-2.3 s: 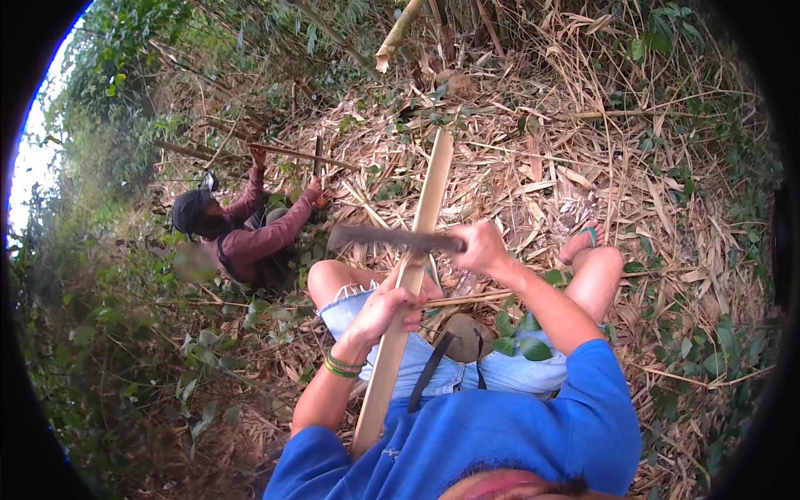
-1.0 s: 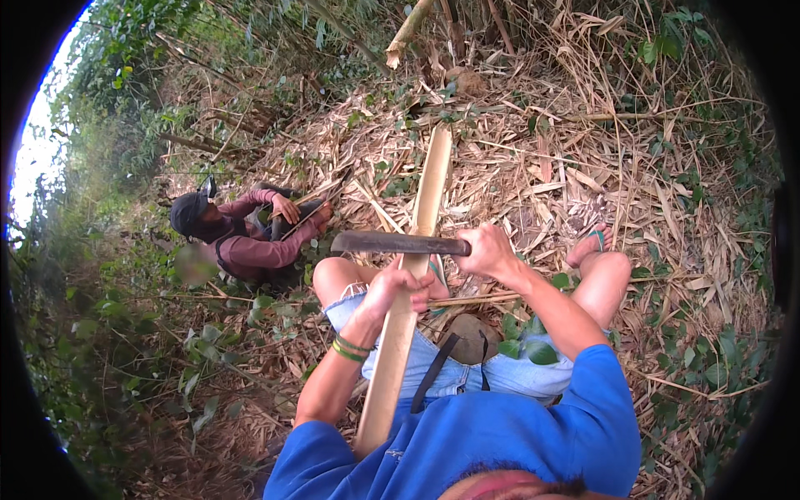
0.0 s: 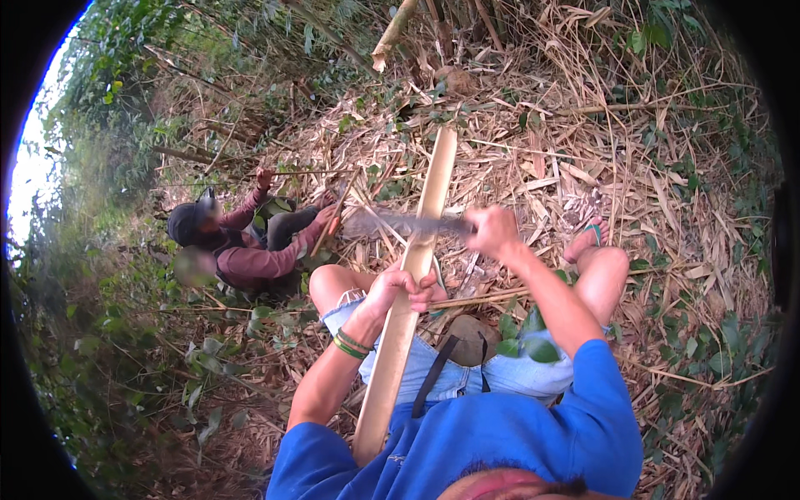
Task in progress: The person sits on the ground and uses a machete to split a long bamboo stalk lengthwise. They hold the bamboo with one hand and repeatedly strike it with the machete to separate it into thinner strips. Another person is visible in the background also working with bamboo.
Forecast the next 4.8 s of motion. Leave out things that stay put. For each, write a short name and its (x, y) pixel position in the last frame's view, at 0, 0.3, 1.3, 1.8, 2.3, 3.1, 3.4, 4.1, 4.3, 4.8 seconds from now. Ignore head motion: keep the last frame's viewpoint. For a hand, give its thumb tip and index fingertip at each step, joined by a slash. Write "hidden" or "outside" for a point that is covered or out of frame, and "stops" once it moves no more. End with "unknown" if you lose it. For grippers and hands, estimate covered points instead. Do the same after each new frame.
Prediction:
split bamboo piece: (410, 280) (405, 275) (410, 288) (157, 269) (361, 250) (432, 238) (429, 216) (427, 230) (424, 226) (423, 264)
machete: (422, 225) (456, 181) (470, 180) (494, 151) (477, 171) (496, 160) (426, 195) (451, 179) (415, 240) (472, 160)
left hand: (414, 292)/(429, 270) (404, 295)/(413, 288) (401, 341)/(418, 294) (111, 246)/(110, 200) (377, 226)/(374, 224) (429, 283)/(432, 269) (427, 280)/(426, 258) (414, 327)/(414, 303) (410, 325)/(411, 298) (400, 369)/(405, 332)
right hand: (470, 224)/(476, 229) (482, 211)/(482, 213) (494, 202)/(499, 206) (478, 193)/(482, 197) (462, 197)/(456, 210) (483, 180)/(491, 190) (465, 215)/(470, 217) (492, 200)/(500, 206) (469, 230)/(477, 233) (506, 191)/(508, 197)

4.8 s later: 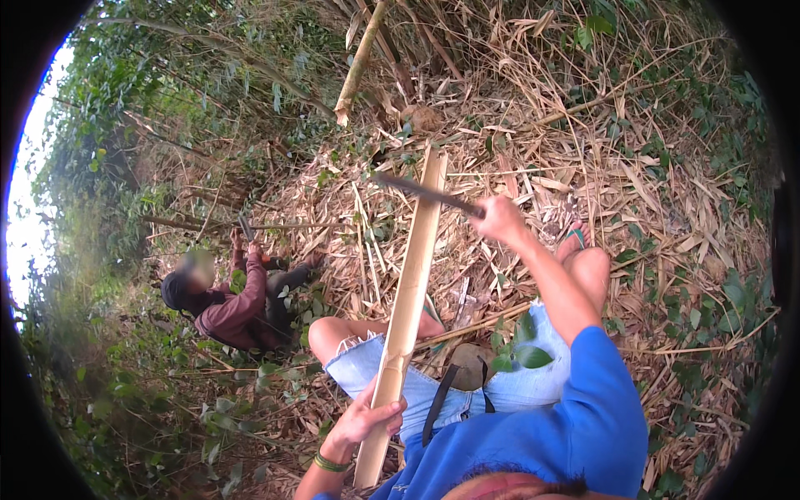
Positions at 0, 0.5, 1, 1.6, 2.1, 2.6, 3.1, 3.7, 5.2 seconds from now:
split bamboo piece: (408, 304) (409, 318) (440, 309) (430, 292) (409, 303) (405, 315) (393, 316) (410, 323) (396, 290)
machete: (440, 197) (470, 173) (499, 183) (466, 219) (428, 215) (407, 284) (447, 194) (447, 187) (405, 303)
left hand: (401, 403)/(402, 369) (391, 431)/(393, 398) (421, 420)/(409, 377) (430, 350)/(422, 311) (409, 369)/(402, 324) (402, 392)/(399, 349) (398, 377)/(400, 350) (412, 386)/(411, 353) (400, 342)/(395, 320)
right hand: (477, 221)/(480, 225) (491, 203)/(498, 209) (478, 202)/(474, 210) (457, 226)/(464, 231) (467, 232)/(475, 239) (454, 267)/(452, 267) (474, 224)/(476, 229) (480, 216)/(482, 219) (451, 283)/(456, 282)

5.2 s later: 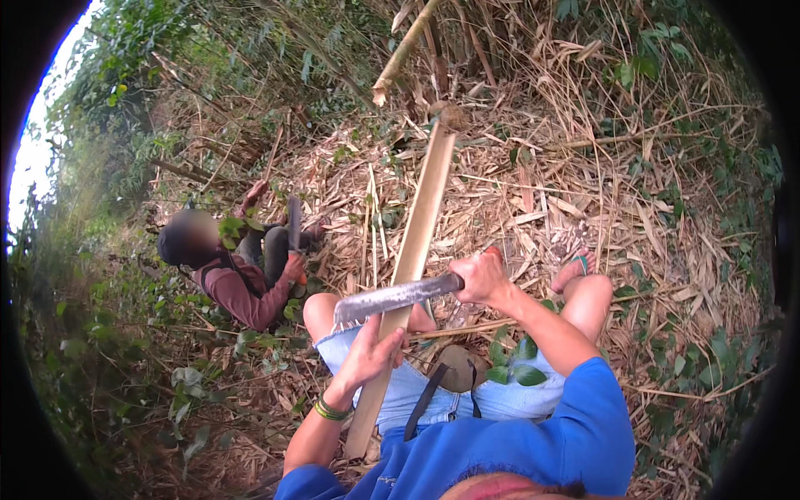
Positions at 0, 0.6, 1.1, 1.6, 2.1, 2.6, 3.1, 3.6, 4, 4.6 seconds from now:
split bamboo piece: (406, 278) (394, 301) (405, 331) (384, 287) (401, 301) (408, 280) (407, 283) (412, 315) (404, 300) (408, 311)
machete: (410, 292) (449, 229) (526, 180) (391, 299) (443, 222) (513, 179) (401, 300) (513, 171) (420, 260) (466, 200)
left hand: (401, 331)/(399, 307) (394, 353)/(389, 324) (375, 433)/(377, 404) (406, 327)/(398, 308) (412, 374)/(403, 329) (403, 374)/(398, 333) (422, 346)/(409, 310) (398, 415)/(395, 374) (405, 357)/(403, 323) (406, 391)/(401, 350)
right hand: (460, 282)/(465, 282) (489, 241)/(495, 244) (529, 209)/(533, 216) (430, 307)/(437, 303) (474, 245)/(475, 248) (500, 224)/(507, 236) (446, 290)/(458, 294) (525, 207)/(528, 215) (458, 277)/(466, 276) (497, 229)/(500, 233)

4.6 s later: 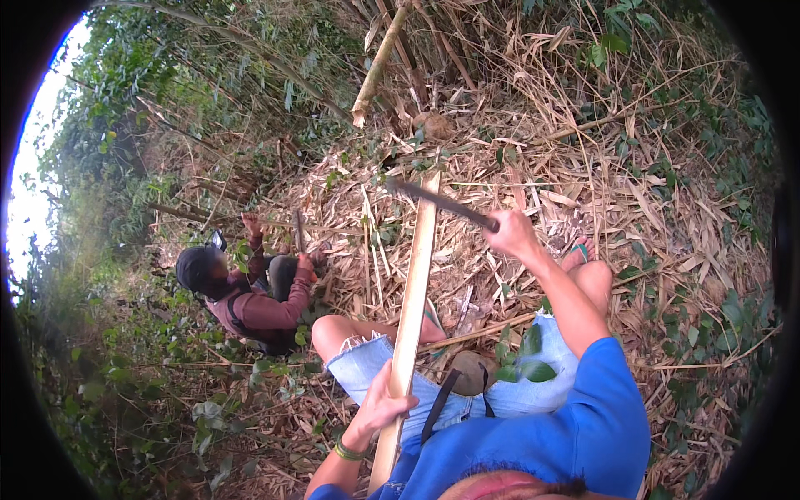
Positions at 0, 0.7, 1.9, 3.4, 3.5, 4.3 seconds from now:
split bamboo piece: (410, 322) (400, 303) (408, 295) (400, 307) (403, 308) (394, 314)
machete: (455, 207) (401, 309) (394, 320) (405, 295) (414, 269) (443, 223)
left hand: (417, 399)/(409, 361) (413, 343)/(406, 325) (423, 339)/(414, 323) (417, 362)/(402, 343) (417, 368)/(402, 350) (397, 375)/(404, 352)
right hand: (489, 231)/(492, 234) (445, 305)/(458, 304) (434, 320)/(455, 313) (460, 287)/(467, 284) (468, 273)/(473, 273) (477, 250)/(482, 255)

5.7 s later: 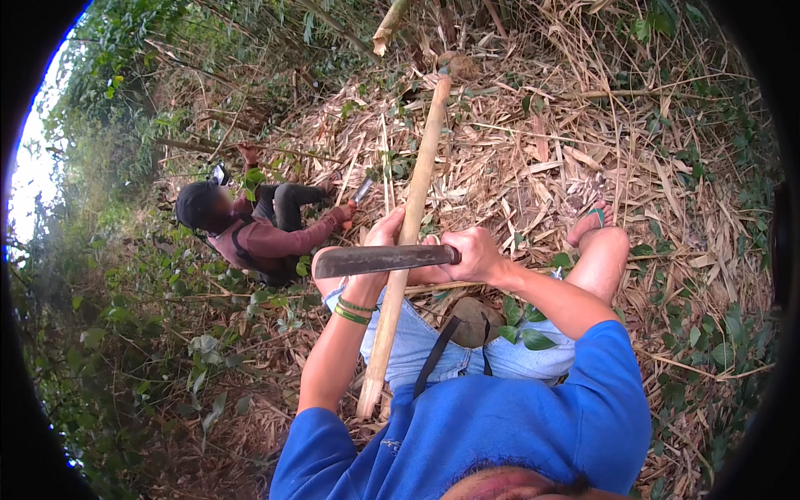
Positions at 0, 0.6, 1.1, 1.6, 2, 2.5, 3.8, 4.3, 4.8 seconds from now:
split bamboo piece: (409, 237) (417, 223) (426, 245) (414, 242) (429, 272) (400, 261) (416, 253) (421, 263) (420, 290)
machete: (400, 257) (395, 252) (443, 160) (430, 200) (507, 120) (453, 163) (410, 238) (440, 185) (497, 147)
left hand: (399, 208)/(413, 206) (405, 202)/(420, 199) (407, 246)/(425, 238) (393, 267)/(415, 266) (378, 334)/(399, 324) (397, 282)/(417, 265) (423, 271)/(429, 252) (423, 313)/(425, 267) (405, 367)/(409, 322)
right hand: (436, 258)/(454, 253) (446, 243)/(457, 242) (482, 191)/(489, 199) (476, 199)/(484, 204) (518, 155)/(522, 161) (483, 198)/(483, 201) (454, 238)/(467, 235) (483, 192)/(488, 196) (520, 165)/(523, 171)

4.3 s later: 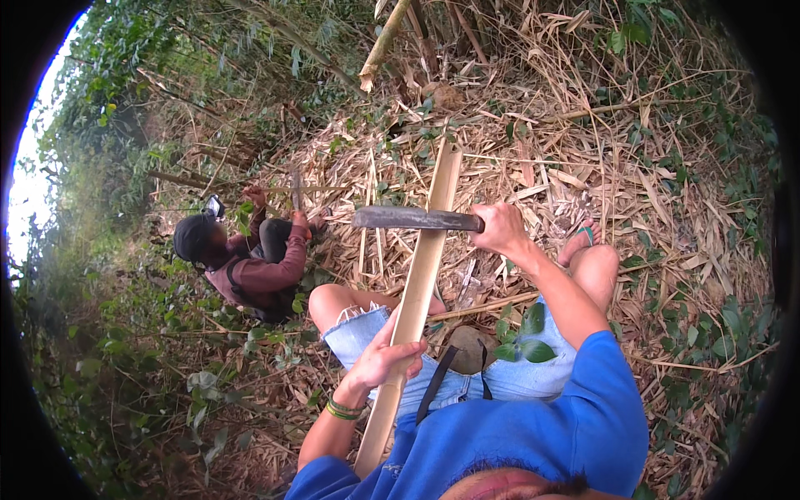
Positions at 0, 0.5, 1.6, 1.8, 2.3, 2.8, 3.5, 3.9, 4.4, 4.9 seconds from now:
split bamboo piece: (416, 297) (417, 323) (422, 300) (430, 318) (406, 289) (406, 281) (411, 307) (412, 298) (428, 303) (415, 325)
machete: (430, 220) (482, 178) (417, 263) (467, 174) (492, 168) (414, 269) (463, 179) (448, 199) (440, 218) (459, 194)
left hand: (421, 345)/(420, 301) (407, 398)/(408, 355) (429, 342)/(432, 308) (425, 374)/(428, 337) (396, 311)/(415, 297) (415, 286)/(423, 279) (412, 357)/(415, 331) (417, 339)/(418, 313) (436, 343)/(436, 313) (418, 379)/(416, 350)
right hand: (472, 224)/(477, 227) (505, 194)/(509, 199) (469, 251)/(472, 253) (501, 205)/(501, 207) (486, 207)/(492, 218) (455, 266)/(467, 268) (498, 199)/(499, 204) (480, 223)/(482, 225) (480, 224)/(489, 232) (496, 203)/(504, 212)

